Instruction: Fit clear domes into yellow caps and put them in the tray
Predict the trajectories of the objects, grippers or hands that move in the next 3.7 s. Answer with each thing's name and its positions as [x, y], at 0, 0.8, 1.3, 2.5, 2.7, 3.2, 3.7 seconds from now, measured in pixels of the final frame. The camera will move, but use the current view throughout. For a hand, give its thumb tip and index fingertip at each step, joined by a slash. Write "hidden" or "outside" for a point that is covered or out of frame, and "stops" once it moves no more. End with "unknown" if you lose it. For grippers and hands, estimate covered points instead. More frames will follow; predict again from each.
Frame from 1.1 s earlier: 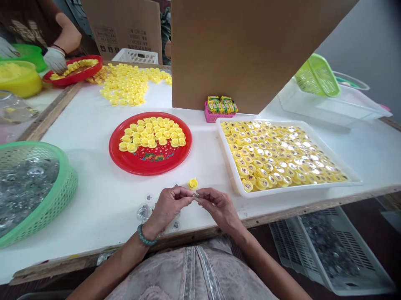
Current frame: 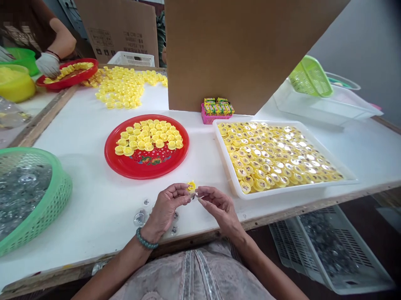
yellow plastic cap: [192, 187] [192, 187] [191, 186] [195, 190] [195, 191] [195, 192] [198, 193]
clear printed dome: [194, 195] [195, 197] [205, 192] [194, 188] [194, 189] [195, 190] [199, 192]
left hand: [192, 196]/[189, 187] [195, 198]/[194, 191] [189, 188]/[199, 176] [190, 189]/[195, 188] [190, 189]/[196, 188] [196, 191]/[197, 188] [201, 190]/[196, 189]
right hand: [202, 200]/[199, 190] [193, 204]/[191, 193] [201, 196]/[202, 186] [198, 193]/[193, 190] [198, 193]/[195, 193] [198, 192]/[195, 191] [201, 194]/[200, 183]

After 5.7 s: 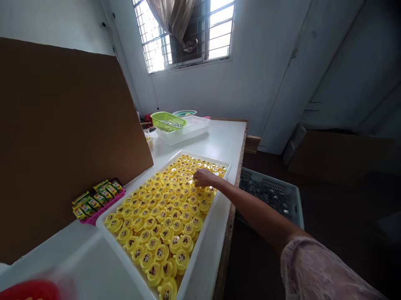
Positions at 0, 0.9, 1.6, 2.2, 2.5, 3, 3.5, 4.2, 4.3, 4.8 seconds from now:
right hand: [197, 185]/[198, 184] outside outside outside outside outside outside outside outside outside

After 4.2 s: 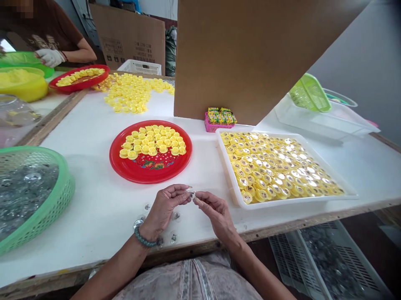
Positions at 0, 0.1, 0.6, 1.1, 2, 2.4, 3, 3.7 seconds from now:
yellow plastic cap: [175, 151] [175, 151] [175, 151] [175, 151] [176, 152] [189, 195] stops
clear printed dome: [192, 195] [192, 194] [191, 191] [200, 186] [203, 189] [198, 195] [190, 192] [191, 191]
left hand: [190, 194]/[189, 187] [191, 196]/[191, 191] [190, 193]/[191, 192] [189, 169]/[187, 173] [176, 153]/[174, 151] [189, 198]/[191, 195] [185, 195]/[190, 194] [187, 192]/[192, 192]
right hand: [198, 201]/[193, 195] [198, 199]/[195, 197] [198, 194]/[190, 187] [197, 190]/[196, 184] [198, 192]/[199, 185] [197, 200]/[194, 191] [192, 196]/[187, 193] [194, 194]/[190, 190]

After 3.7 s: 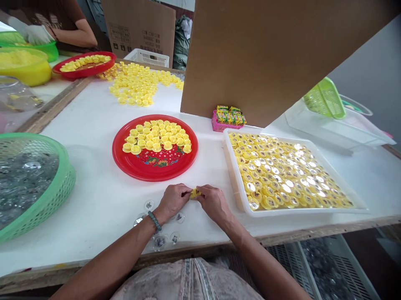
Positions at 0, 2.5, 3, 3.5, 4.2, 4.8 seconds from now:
yellow plastic cap: [194, 194] [309, 158] hidden hidden hidden hidden
right hand: [198, 195]/[194, 191] [304, 164]/[303, 159] [292, 160]/[289, 152] [229, 216]/[220, 207] [232, 222]/[221, 213] [233, 221]/[222, 213]

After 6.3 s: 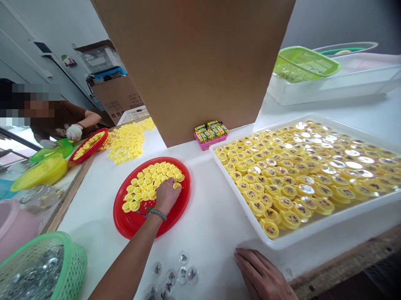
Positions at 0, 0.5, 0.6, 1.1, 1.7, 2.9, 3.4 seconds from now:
yellow plastic cap: [177, 186] [195, 213] [200, 229] [185, 239] [178, 253] [177, 255] [179, 251]
clear printed dome: hidden hidden hidden hidden [197, 263] [182, 266] [186, 245]
left hand: [179, 185]/[176, 184] [194, 214]/[196, 210] [200, 230]/[204, 226] [185, 245]/[190, 236] [184, 254]/[185, 241] [184, 269]/[185, 275] [175, 255]/[180, 246]
right hand: [252, 268]/[234, 258] [251, 268]/[234, 258] [250, 268]/[233, 258] [210, 282]/[199, 274] [197, 265]/[198, 262] [191, 281]/[181, 264] [188, 250]/[183, 245]

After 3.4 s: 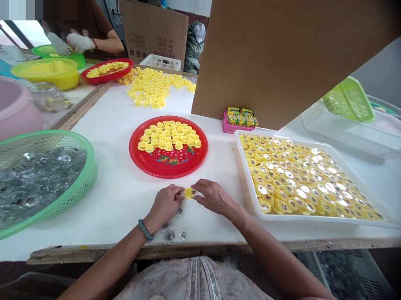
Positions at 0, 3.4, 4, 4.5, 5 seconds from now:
clear printed dome: hidden hidden [179, 197] [200, 191] [203, 184]
left hand: [182, 196]/[187, 191] [194, 180]/[189, 177] [180, 185]/[180, 186] [198, 188]/[198, 187] [206, 182]/[208, 187]
right hand: [195, 196]/[191, 191] [246, 169]/[237, 166] [188, 206]/[184, 207] [203, 190]/[198, 193] [204, 188]/[201, 178]

